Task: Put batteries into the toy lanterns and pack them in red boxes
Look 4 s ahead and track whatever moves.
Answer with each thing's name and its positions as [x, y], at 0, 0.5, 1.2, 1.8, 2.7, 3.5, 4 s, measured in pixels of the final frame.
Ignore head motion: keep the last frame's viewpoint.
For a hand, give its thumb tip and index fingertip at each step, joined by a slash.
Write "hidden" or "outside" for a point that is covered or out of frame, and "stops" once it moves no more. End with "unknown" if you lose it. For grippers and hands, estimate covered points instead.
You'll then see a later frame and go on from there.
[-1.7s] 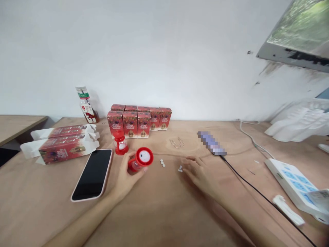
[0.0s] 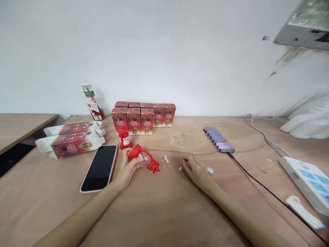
red toy lantern: [144, 159] [144, 159] [141, 157] [152, 167] [155, 169] stops
left hand: [141, 157]/[133, 154] [141, 157]/[133, 154] [141, 159]/[131, 153] [147, 168]/[151, 163] [150, 171]/[155, 165] stops
right hand: [184, 160]/[180, 161] [185, 160]/[180, 161] [186, 159]/[179, 160] [172, 171]/[166, 171] [167, 169]/[164, 169] [167, 168]/[165, 168] [170, 168]/[164, 170]

